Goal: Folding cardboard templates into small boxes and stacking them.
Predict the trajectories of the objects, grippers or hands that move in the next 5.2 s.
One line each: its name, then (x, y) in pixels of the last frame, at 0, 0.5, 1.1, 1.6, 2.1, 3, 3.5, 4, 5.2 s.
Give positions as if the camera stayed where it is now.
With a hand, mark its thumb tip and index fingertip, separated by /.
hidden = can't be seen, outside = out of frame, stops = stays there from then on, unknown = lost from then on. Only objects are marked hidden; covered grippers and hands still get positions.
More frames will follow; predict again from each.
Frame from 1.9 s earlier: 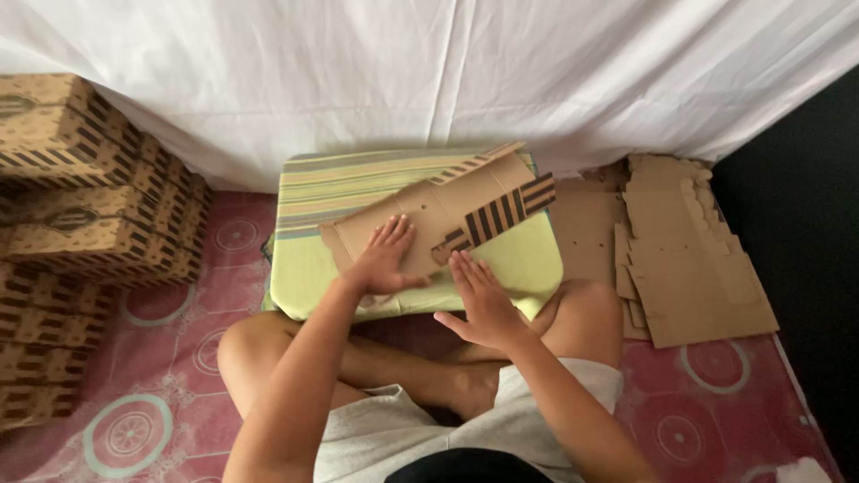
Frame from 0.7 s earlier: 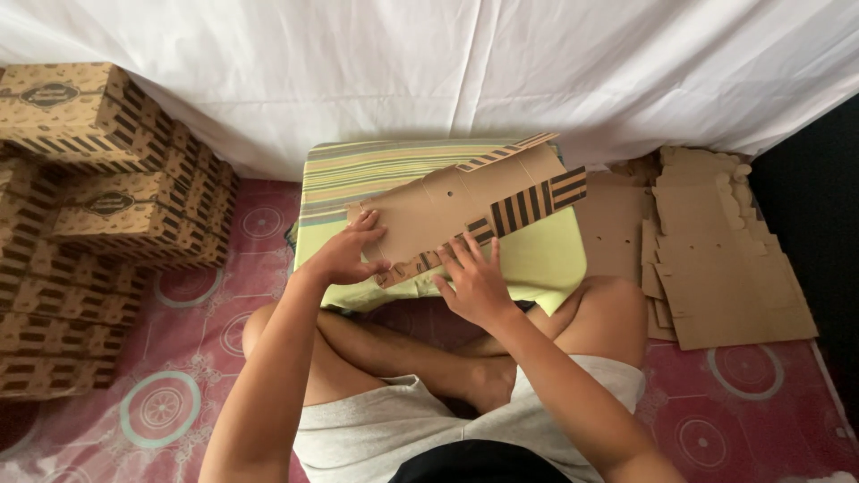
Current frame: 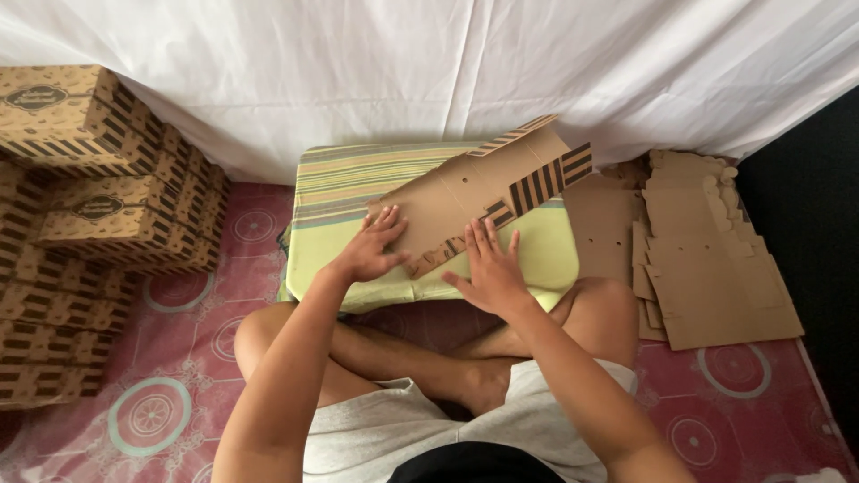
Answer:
left hand: (412, 257)/(407, 221) (413, 274)/(406, 222) (405, 269)/(407, 224) stops
right hand: (438, 271)/(468, 230) (414, 294)/(451, 242) (372, 354)/(395, 282) (456, 262)/(503, 218) (420, 276)/(471, 232) (419, 321)/(438, 263) (415, 293)/(459, 237) (377, 337)/(413, 268) (380, 365)/(400, 292)

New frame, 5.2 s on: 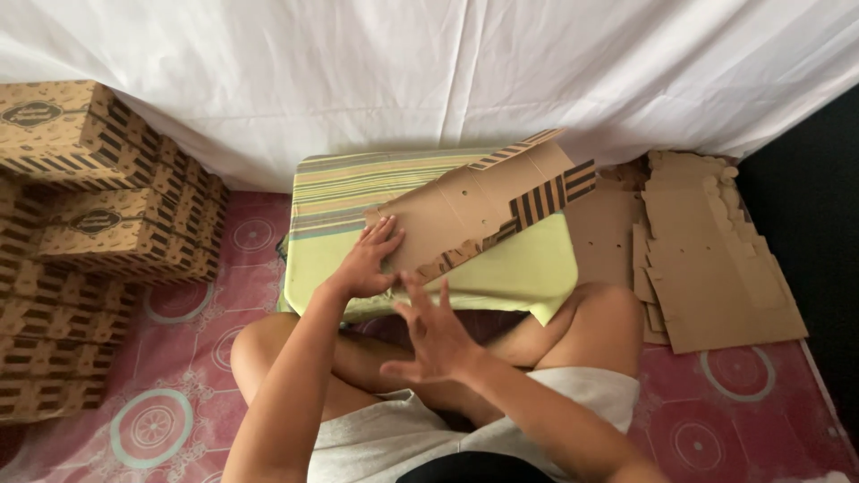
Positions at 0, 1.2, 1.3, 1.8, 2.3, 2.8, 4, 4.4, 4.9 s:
brown cardboard box template with striped flaps: (476, 205) (477, 210) (481, 212) (452, 233) (428, 249) (434, 247) (448, 197) (464, 201) (471, 176)
left hand: (401, 278)/(404, 233) (399, 284)/(370, 259) (396, 287)/(367, 267) (423, 308)/(412, 295) (373, 214)/(320, 212) (353, 210)/(329, 181) (368, 97)/(355, 73) (389, 118)/(377, 99) (412, 82)/(405, 69)
right hand: (377, 377)/(395, 304) (578, 180)/(602, 170) (589, 179)/(601, 176) (509, 312)/(537, 295) (516, 219)/(517, 206) (435, 175)/(438, 149) (499, 97)/(505, 73) (520, 95)/(514, 85) (521, 91)/(526, 96)

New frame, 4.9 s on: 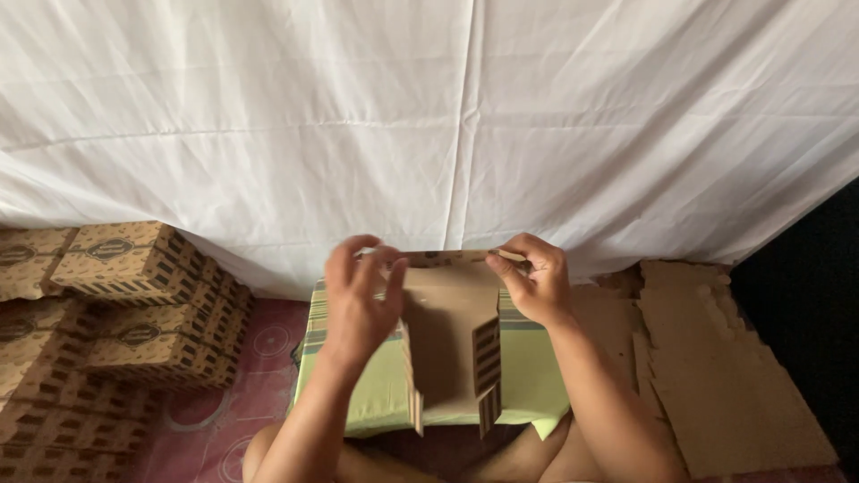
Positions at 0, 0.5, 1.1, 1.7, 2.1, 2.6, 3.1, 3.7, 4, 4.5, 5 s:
brown cardboard box template with striped flaps: (450, 329) (455, 348) (460, 351) (461, 350) (467, 353) (470, 352) (458, 347) (461, 364) (463, 362) (446, 353) (435, 354)
left hand: (400, 261)/(395, 254) (473, 271)/(470, 272) (462, 279)/(459, 279) (445, 279)/(439, 281) (434, 278)/(428, 280) (406, 276)/(399, 276) (405, 287)/(369, 259) (430, 291)/(402, 269) (430, 285)/(398, 263) (415, 278)/(391, 265) (410, 282)/(389, 271)
right hand: (491, 256)/(495, 260) (473, 274)/(475, 279) (471, 280)/(472, 287) (488, 286)/(492, 292) (494, 287)/(500, 288) (511, 282)/(515, 283) (513, 264)/(530, 249) (439, 282)/(441, 283) (449, 279)/(452, 280) (462, 274)/(468, 273) (481, 276)/(481, 277)

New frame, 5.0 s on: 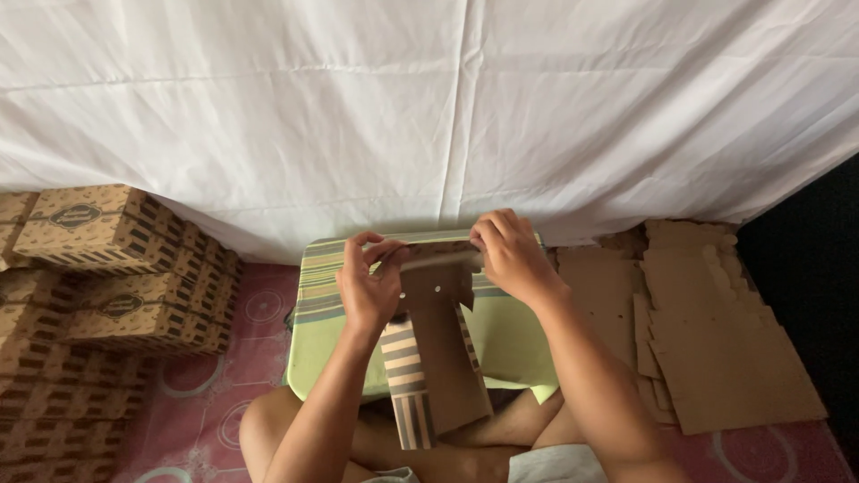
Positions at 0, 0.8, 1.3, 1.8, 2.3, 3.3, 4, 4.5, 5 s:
brown cardboard box template with striped flaps: (432, 326) (421, 315) (422, 314) (433, 314) (431, 304) (438, 291) stops
left hand: (404, 250)/(380, 239) (378, 272)/(330, 249) (393, 424)/(408, 443) (411, 419)/(413, 440) (412, 418)/(388, 390) (463, 369)/(455, 373) (497, 370)/(493, 349) stops
right hand: (481, 242)/(481, 244) (513, 268)/(519, 264) (493, 396)/(492, 413) (484, 401)/(489, 415) (458, 372)/(484, 344) (501, 354)/(509, 328) (501, 354)/(510, 329) (499, 355)/(511, 332) (502, 353)/(507, 339)

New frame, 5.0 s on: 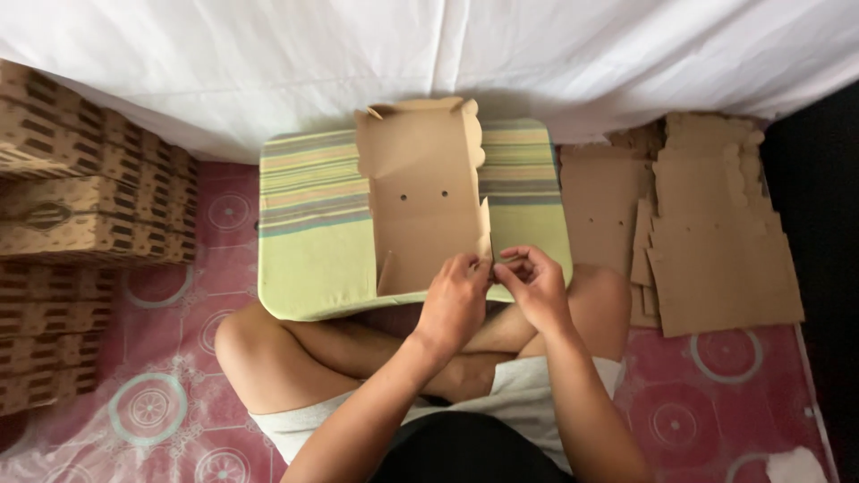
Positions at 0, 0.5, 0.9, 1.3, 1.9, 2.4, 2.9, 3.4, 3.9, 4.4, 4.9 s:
brown cardboard box template with striped flaps: (424, 199) (441, 201) (445, 197) (447, 193) (454, 192) stops
left hand: (486, 283)/(488, 264) (413, 280)/(391, 261) (432, 286)/(418, 273) (426, 284)/(411, 263) (440, 285)/(414, 267) (442, 288)/(414, 270) (447, 284)/(416, 271) (447, 282)/(414, 274) (448, 280)/(419, 271) (448, 280)/(423, 271) (458, 296)/(467, 256)
right hand: (496, 269)/(502, 253) (536, 245)/(542, 233) (441, 302)/(454, 279) (447, 298)/(447, 278) (453, 287)/(450, 273) (457, 283)/(454, 272) (458, 284)/(455, 274) (456, 286)/(451, 278) (462, 279)/(455, 272) (459, 282)/(454, 268) (463, 275)/(464, 257)

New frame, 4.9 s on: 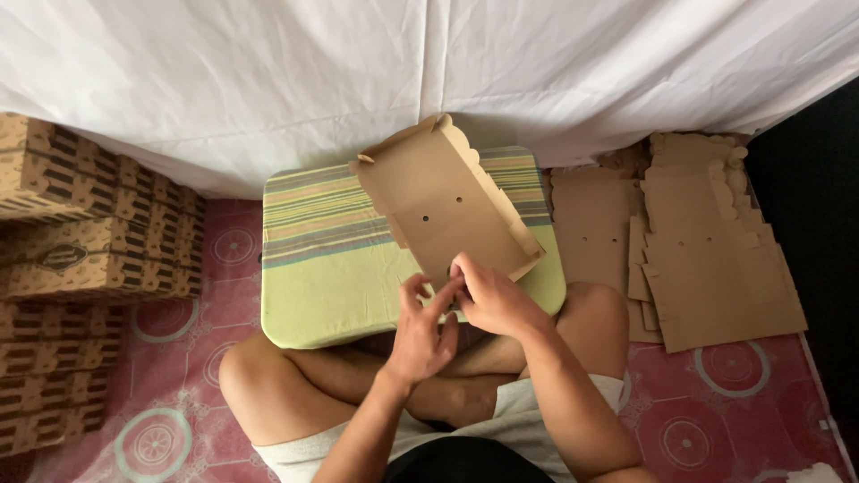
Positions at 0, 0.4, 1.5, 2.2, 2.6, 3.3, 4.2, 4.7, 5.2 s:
brown cardboard box template with striped flaps: (446, 213) (448, 211) (433, 232) (435, 239) (438, 253) (406, 244) stops
left hand: (454, 316)/(460, 278) (446, 308)/(458, 294) (397, 224)/(398, 223) (392, 222)/(368, 218) (385, 275)/(379, 257) (462, 251)/(455, 252) (443, 244)/(444, 247) (448, 248)/(446, 250) (448, 251)/(448, 252)
right hand: (459, 296)/(458, 278) (472, 287)/(472, 272) (487, 196)/(460, 217) (485, 204)/(496, 201) (488, 253)/(498, 228) (457, 254)/(474, 230) (470, 268)/(476, 236) (459, 261)/(472, 237) (460, 260)/(472, 237)

